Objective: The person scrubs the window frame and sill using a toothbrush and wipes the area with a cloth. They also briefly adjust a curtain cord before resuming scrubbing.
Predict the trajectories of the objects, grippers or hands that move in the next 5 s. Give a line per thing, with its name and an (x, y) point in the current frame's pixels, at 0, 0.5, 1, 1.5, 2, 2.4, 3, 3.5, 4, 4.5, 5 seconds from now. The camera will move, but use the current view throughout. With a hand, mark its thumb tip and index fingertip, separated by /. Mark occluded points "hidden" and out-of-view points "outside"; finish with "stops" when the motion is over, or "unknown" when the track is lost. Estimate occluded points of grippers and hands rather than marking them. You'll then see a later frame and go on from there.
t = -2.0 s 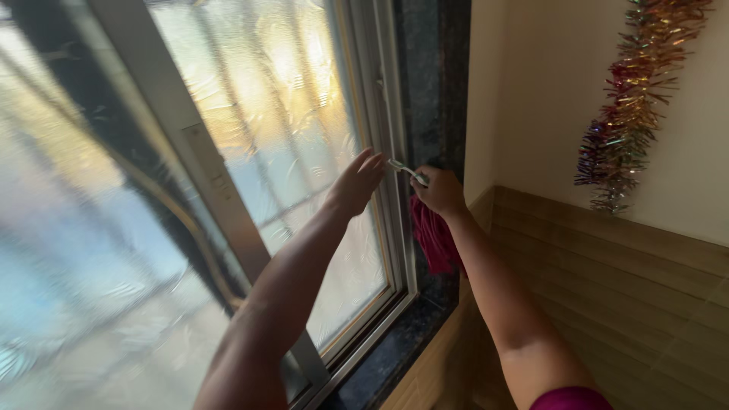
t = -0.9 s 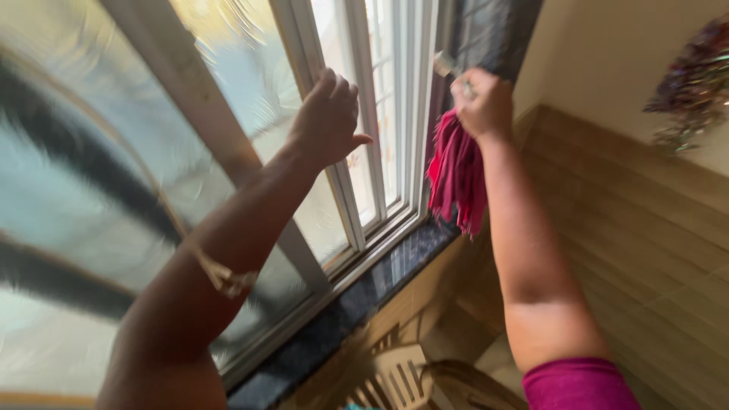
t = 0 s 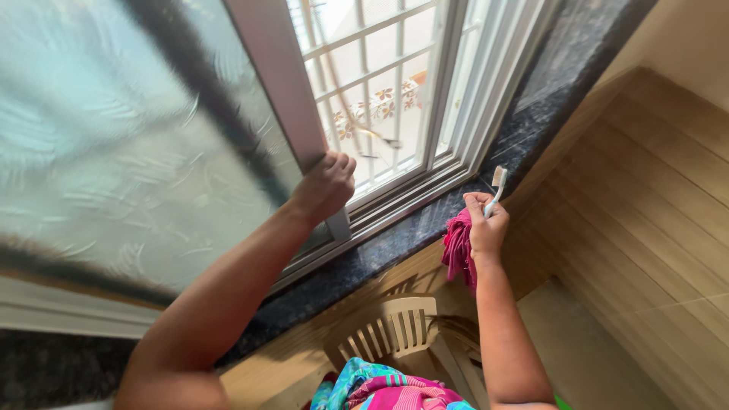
blue and white toothbrush: (496, 196) (439, 229) (456, 143) (433, 131) (370, 158) (340, 181) (356, 273) (363, 278) (383, 226) (359, 226) (358, 223)
magenta cloth: (459, 247) (411, 265) (335, 281) (342, 266) (353, 267) (346, 273) (397, 268) (376, 263) (338, 277) (340, 282) (343, 280)
frosted glass sliding window panel: (256, 131) (298, 85) stops
grey-framed sliding screen panel: (442, 85) (442, 85) (442, 85) (410, 88) (311, 91) (286, 119) (300, 96) stops
left hand: (343, 179)/(341, 176) (394, 260)/(384, 221) (327, 261)/(331, 251) (340, 266)/(339, 259) (347, 260)/(344, 251) (340, 271)/(336, 262) (370, 278)/(386, 275) (370, 277)/(373, 261) (336, 285)/(341, 273) (330, 282)/(335, 264) (338, 282)/(342, 265)
right hand: (468, 198)/(466, 199) (424, 247)/(428, 234) (445, 153)/(450, 125) (420, 147)/(417, 119) (359, 165)/(346, 162) (329, 186)/(316, 182) (380, 285)/(376, 261) (396, 286)/(386, 270) (404, 221)/(400, 219) (376, 213)/(374, 213) (374, 210)/(371, 216)

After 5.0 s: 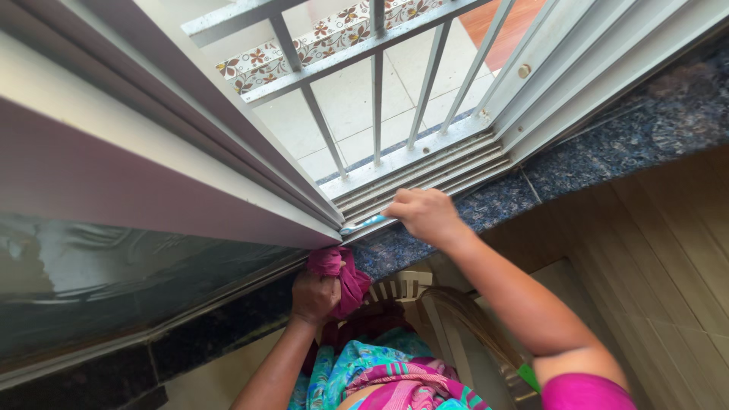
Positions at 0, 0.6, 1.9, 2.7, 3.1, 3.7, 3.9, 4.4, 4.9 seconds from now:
blue and white toothbrush: (370, 222) (389, 220) (441, 196) (511, 165) (537, 198) (533, 237) (518, 262) (489, 173) (468, 154)
magenta cloth: (342, 276) (355, 271) (389, 238) (383, 275) (384, 276) (382, 277) (385, 275) (387, 271) (375, 261)
left hand: (335, 275)/(342, 259) (351, 273)/(359, 259) (386, 250)/(389, 247) (401, 250)/(400, 241) (403, 248)/(402, 240) (403, 250)/(406, 239) (403, 250)/(407, 239) (405, 234)/(403, 234) (402, 212)/(403, 204)
right hand: (394, 208)/(388, 215) (417, 207)/(409, 213) (473, 190)/(468, 192) (532, 170)/(531, 175) (556, 209)/(551, 207) (535, 263)/(528, 255) (522, 281)/(518, 277) (501, 195)/(501, 185) (454, 165)/(465, 153)

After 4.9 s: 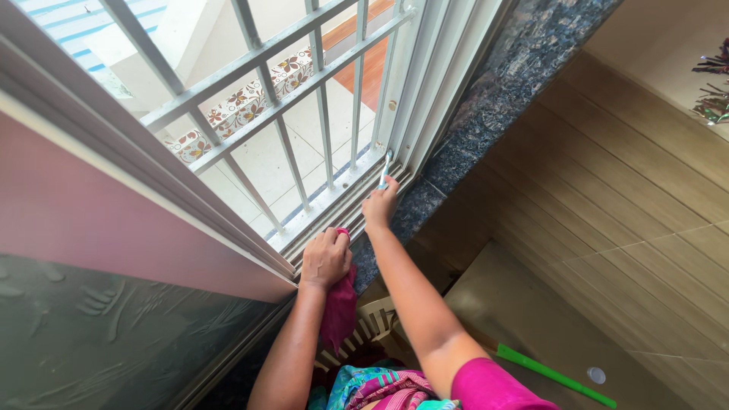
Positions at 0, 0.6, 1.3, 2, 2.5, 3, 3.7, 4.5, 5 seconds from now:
blue and white toothbrush: (384, 177) (376, 169) (402, 174) (388, 180) (470, 227) (436, 225) (324, 233) (310, 233) (300, 240)
magenta cloth: (339, 302) (341, 305) (342, 302) (343, 305) (341, 298) (404, 285) (362, 303) (354, 306) (354, 306)
left hand: (347, 248)/(344, 240) (348, 250)/(345, 240) (349, 250)/(347, 241) (349, 249)/(347, 240) (346, 248)/(345, 232) (403, 262)/(405, 256) (361, 274)/(361, 272) (354, 272)/(353, 272) (353, 273)/(352, 271)
right hand: (377, 190)/(382, 176) (363, 182)/(366, 167) (407, 187)/(401, 171) (390, 182)/(384, 188) (486, 236)/(470, 226) (455, 245)/(451, 240) (349, 225)/(343, 224) (322, 214)/(320, 214) (311, 225)/(306, 228)

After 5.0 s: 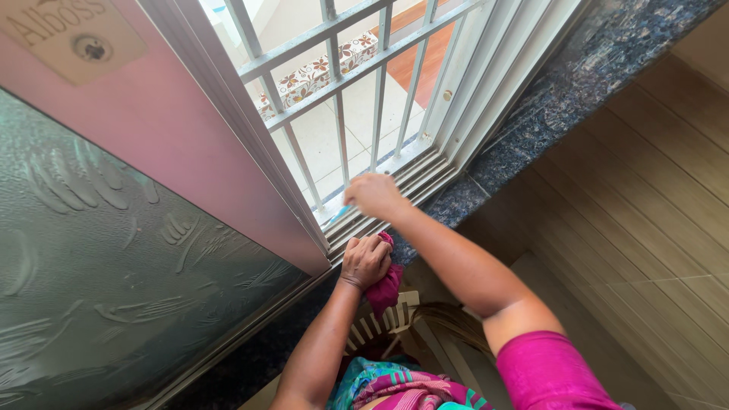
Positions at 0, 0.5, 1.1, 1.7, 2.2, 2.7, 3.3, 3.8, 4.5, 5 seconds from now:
blue and white toothbrush: (341, 214) (345, 217) (345, 214) (346, 219) (355, 229) (407, 207) (445, 188) (460, 176) (407, 197) (453, 181)
right hand: (354, 201)/(348, 203) (370, 202)/(361, 201) (364, 201)/(358, 203) (370, 208)/(362, 207) (382, 232)/(370, 227) (424, 219)/(417, 217) (454, 200)/(450, 214) (460, 194)/(458, 199) (433, 203)/(432, 202) (460, 202)/(459, 205)

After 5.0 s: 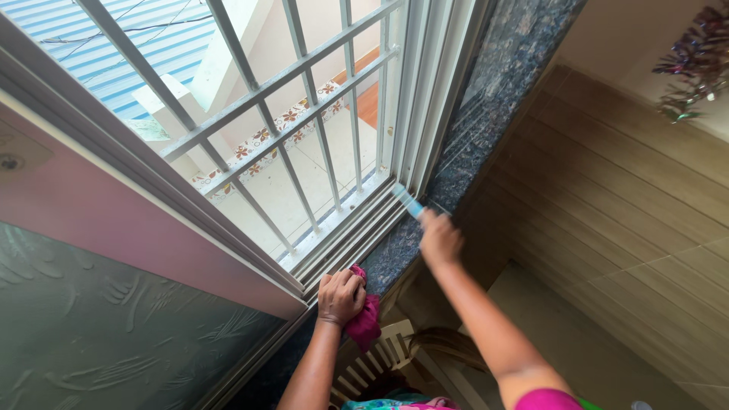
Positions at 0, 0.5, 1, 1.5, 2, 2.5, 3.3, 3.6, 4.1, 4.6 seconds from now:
blue and white toothbrush: (410, 203) (426, 205) (403, 225) (391, 244) (413, 221) (433, 210) (422, 172) (408, 183) (395, 189) (390, 199)
right hand: (420, 221)/(421, 224) (438, 225)/(436, 225) (429, 228)/(428, 233) (418, 247)/(417, 247) (430, 244)/(428, 245) (444, 231)/(438, 230) (437, 213)/(433, 187) (405, 221)/(409, 193) (399, 188)/(395, 178) (380, 212)/(391, 197)

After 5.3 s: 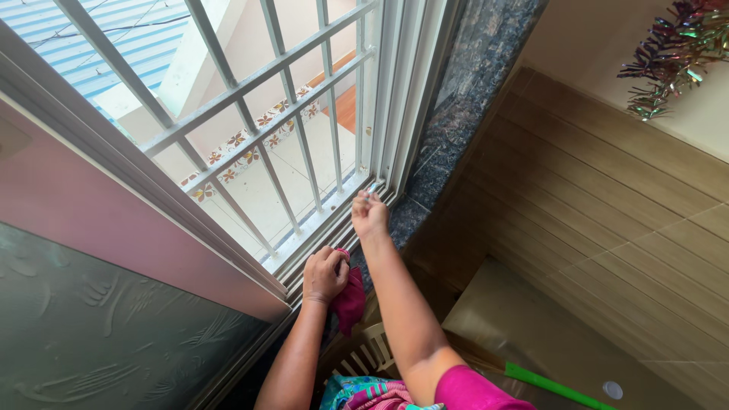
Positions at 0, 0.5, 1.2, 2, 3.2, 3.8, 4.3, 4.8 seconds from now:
blue and white toothbrush: (371, 195) (375, 191) (363, 187) (366, 191) (365, 175) (415, 235) (451, 272) (437, 255)
magenta cloth: (349, 296) (352, 297) (351, 296) (348, 303) (344, 301) (366, 286) (421, 327) (384, 284)
left hand: (344, 261)/(344, 260) (348, 259)/(347, 259) (347, 259)/(346, 260) (349, 257)/(345, 256) (348, 257)/(346, 258) (360, 254)/(363, 254) (410, 288)/(407, 277) (378, 268)/(370, 251)
right hand: (367, 191)/(369, 189) (372, 202)/(371, 192) (357, 187)/(357, 185) (366, 191)/(364, 191) (363, 170)/(365, 171) (417, 251)/(411, 259) (457, 274)/(454, 273) (448, 277)/(446, 264)

